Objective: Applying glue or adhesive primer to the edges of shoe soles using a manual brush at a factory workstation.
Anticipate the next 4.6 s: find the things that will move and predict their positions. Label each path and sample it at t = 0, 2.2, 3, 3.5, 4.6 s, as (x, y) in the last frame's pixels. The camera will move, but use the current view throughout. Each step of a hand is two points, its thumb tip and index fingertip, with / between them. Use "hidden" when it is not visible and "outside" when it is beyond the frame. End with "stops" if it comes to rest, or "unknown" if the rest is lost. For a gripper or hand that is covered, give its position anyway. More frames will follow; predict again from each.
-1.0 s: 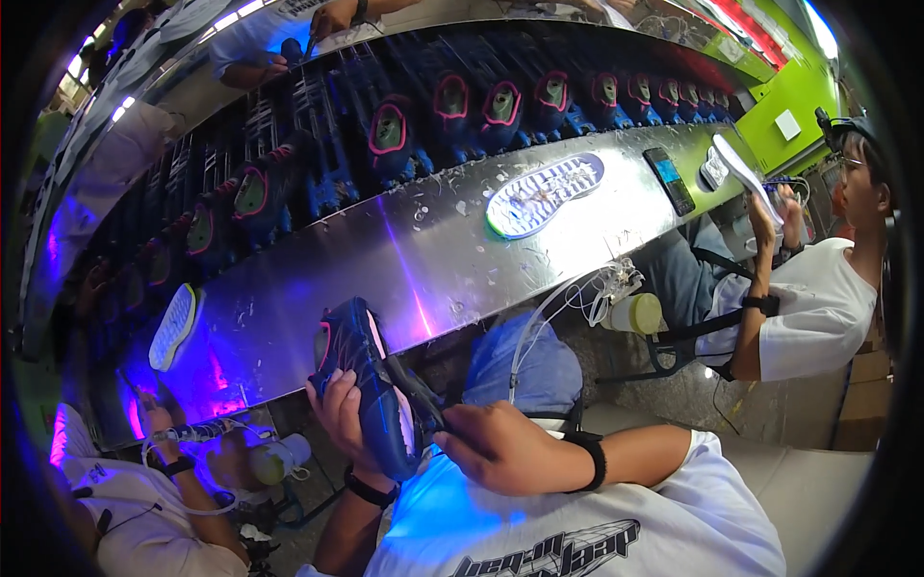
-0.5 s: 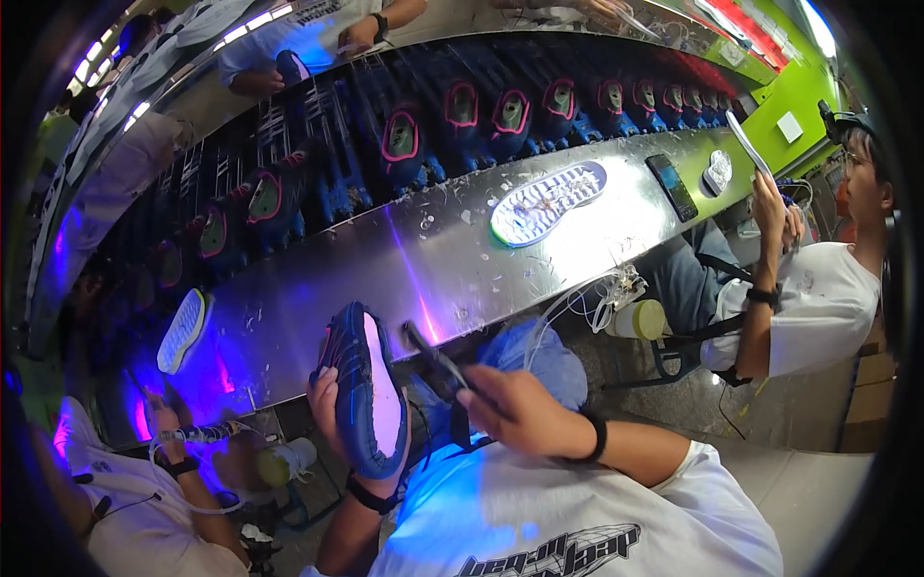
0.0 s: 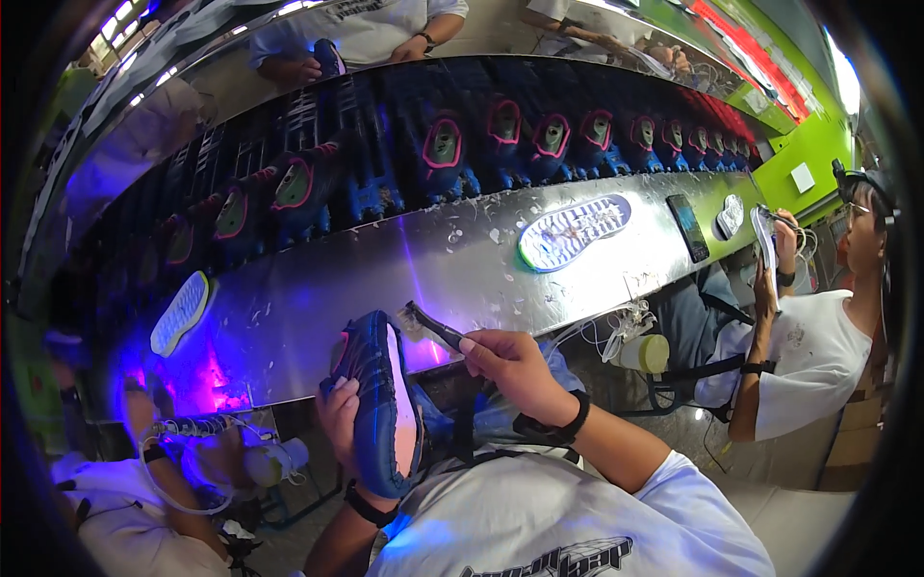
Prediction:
black-handled glue brush: (440, 332) (419, 407) (447, 420) (443, 351) (362, 325)
navy shoe upper with pink trim: (380, 401) (359, 400) (362, 367) (367, 331) (295, 282)
left hand: (404, 405)/(356, 398) (382, 406)/(351, 404) (393, 377)/(351, 335) (371, 354)/(355, 290) (321, 333)/(298, 274)
right hand: (463, 345)/(455, 355) (449, 413)/(446, 402) (477, 435)/(474, 414) (486, 368)/(485, 343) (379, 339)/(377, 325)

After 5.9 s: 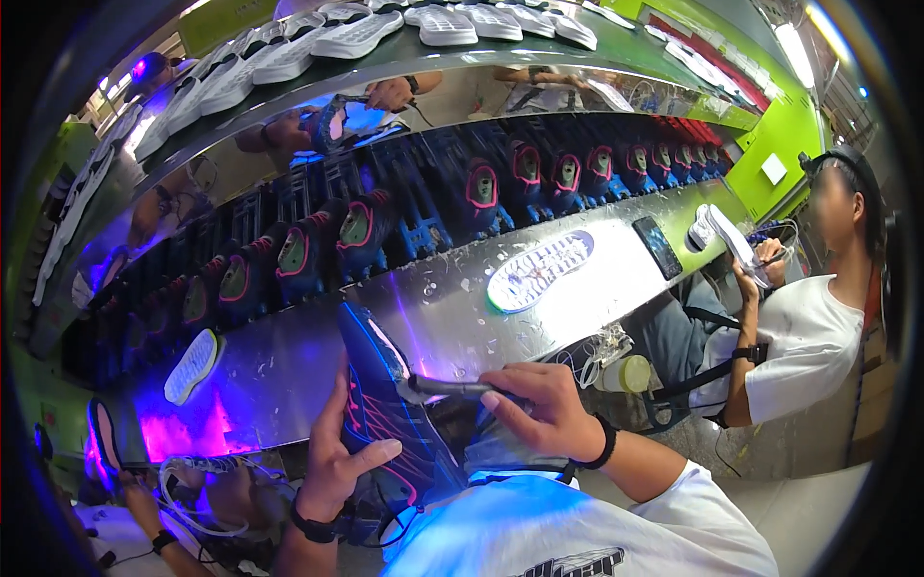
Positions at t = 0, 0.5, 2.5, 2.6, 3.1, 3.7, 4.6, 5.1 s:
black-handled glue brush: (452, 388) (445, 405) (396, 369) (397, 376) (409, 361) (482, 326) (490, 328) (439, 371)
navy shoe upper with pink trim: (394, 411) (371, 407) (334, 412) (336, 414) (345, 420) (385, 307) (352, 237) (352, 237)
navy shoe upper with pink trim: (360, 235) (360, 235) (360, 235) (360, 235) (360, 235) (360, 235) (310, 271) (272, 315)
left hand: (401, 445)/(355, 351) (369, 431)/(337, 340) (323, 409)/(367, 419) (324, 412)/(370, 421) (311, 404)/(366, 408) (363, 300)/(376, 266) (316, 247)/(302, 226) (243, 320)/(251, 293)
right hand: (487, 398)/(481, 384) (482, 414)/(474, 398) (438, 375)/(430, 349) (439, 380)/(431, 357) (435, 371)/(434, 361) (485, 358)/(487, 344) (492, 365)/(491, 354) (449, 397)/(450, 382)

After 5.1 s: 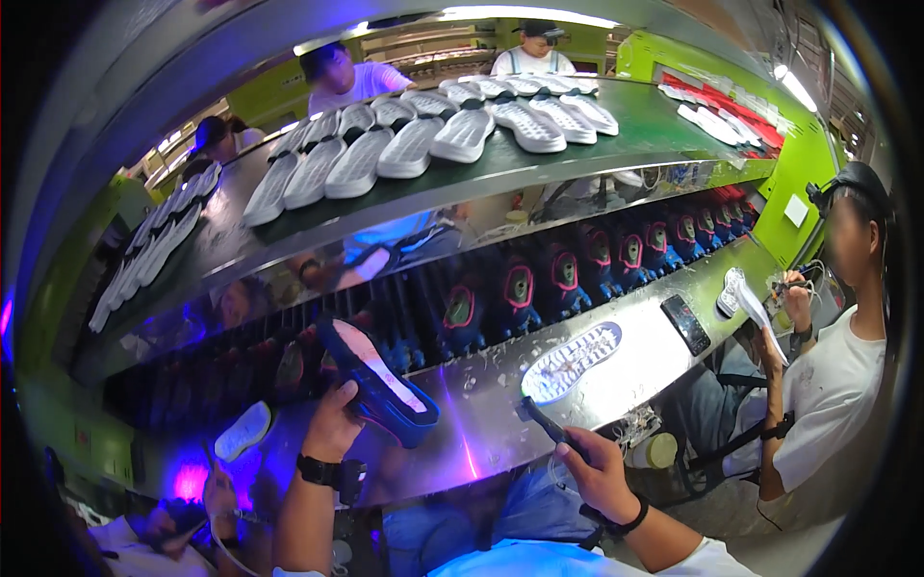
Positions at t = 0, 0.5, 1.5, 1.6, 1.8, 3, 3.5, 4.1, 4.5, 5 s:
black-handled glue brush: (549, 427) (480, 445) (444, 488) (439, 479) (441, 501) (468, 467) (419, 441) (433, 461) (445, 446) (455, 480)
navy shoe upper with pink trim: (378, 381) (388, 475) (394, 513) (392, 514) (392, 514) (411, 457) (372, 430) (358, 421) (393, 489) (404, 499)
left hand: (358, 384)/(360, 360) (415, 494)/(380, 450) (418, 526)/(391, 518) (415, 526)/(390, 518) (411, 530)/(386, 517) (417, 479)/(401, 424) (390, 463)/(372, 411) (374, 464)/(343, 399) (385, 490)/(351, 426) (397, 516)/(373, 446)
right hand: (559, 448)/(557, 436) (496, 459)/(500, 461) (463, 495)/(462, 487) (459, 489)/(461, 479) (461, 508)/(460, 507) (503, 477)/(499, 457) (440, 452)/(434, 438) (452, 474)/(450, 462) (467, 459)/(463, 450) (484, 490)/(481, 477)

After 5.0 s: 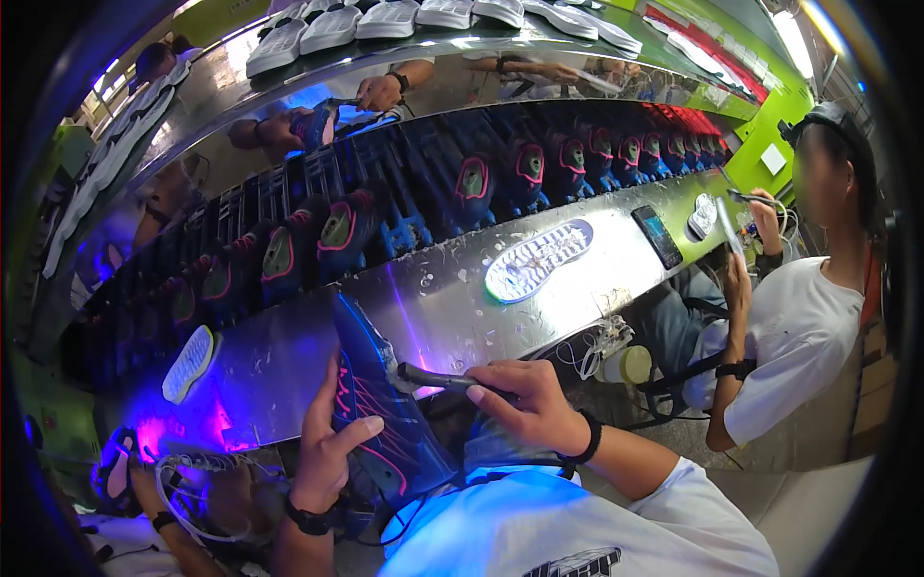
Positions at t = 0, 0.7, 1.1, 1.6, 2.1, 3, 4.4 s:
black-handled glue brush: (440, 379) (451, 399) (471, 404) (477, 363) (461, 345) (487, 337) (541, 327)
navy shoe upper with pink trim: (387, 404) (372, 395) (357, 388) (375, 398) (363, 400) (389, 394) (441, 221)
left hand: (381, 425)/(350, 345) (351, 406)/(331, 336) (332, 380)/(324, 329) (329, 367)/(361, 363) (338, 401)/(388, 410) (351, 396)/(406, 408) (447, 212)/(428, 183)
right hand: (472, 390)/(467, 375) (488, 408)/(479, 393) (518, 407)/(504, 390) (534, 360)/(524, 334) (523, 341)/(509, 314) (535, 339)/(527, 315) (552, 347)/(549, 334)

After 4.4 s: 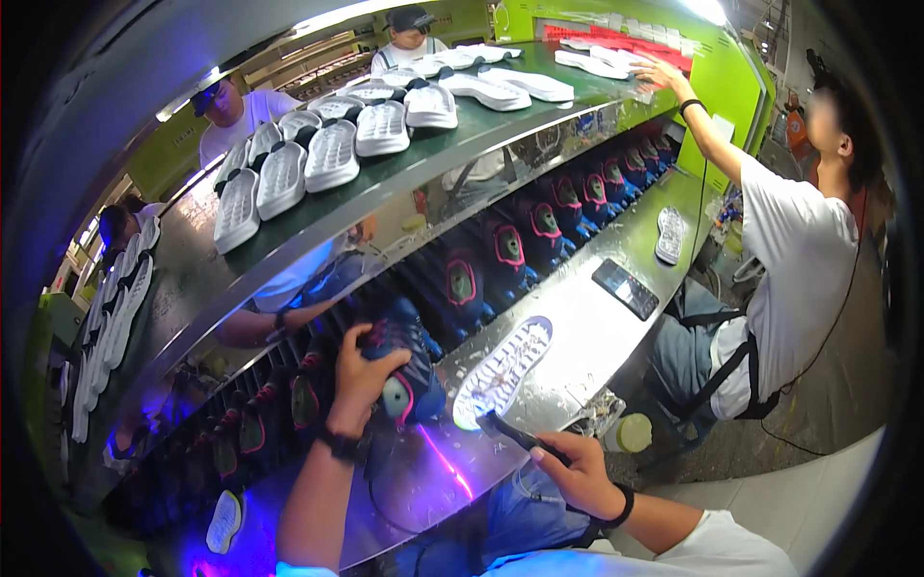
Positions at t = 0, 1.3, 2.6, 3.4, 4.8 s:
black-handled glue brush: (520, 437) (532, 458) (460, 511) (388, 519) outside
navy shoe upper with pink trim: (401, 364) (365, 374) stops
navy shoe upper with pink trim: (306, 401) (321, 465) (311, 543) outside outside
left hand: (406, 351)/(385, 325) (318, 489)/(305, 437) (351, 562)/(298, 522) outside outside/(331, 576)
right hand: (533, 455)/(531, 440) (551, 479)/(541, 470) (484, 530)/(482, 517) (406, 526)/(418, 526) outside

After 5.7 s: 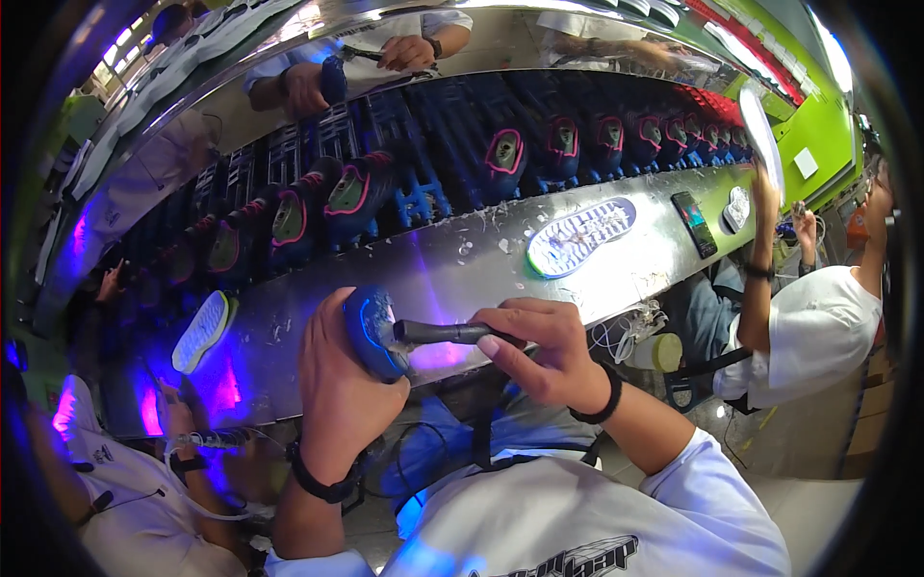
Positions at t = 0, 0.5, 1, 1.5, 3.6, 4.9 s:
black-handled glue brush: (445, 333) (397, 332) (406, 341) (408, 360) (404, 391) (344, 363)
navy shoe upper with pink trim: (372, 335) (324, 303) (311, 303) (356, 379) (330, 388) (309, 393)
left hand: (387, 359)/(363, 296) (356, 351)/(336, 301) (334, 349)/(286, 283) (346, 392)/(331, 331) (293, 358)/(313, 346) (291, 390)/(333, 401)
right hand: (485, 349)/(478, 325) (422, 346)/(414, 329) (425, 355)/(422, 345) (431, 378)/(426, 366) (464, 397)/(456, 372) (412, 366)/(394, 331)

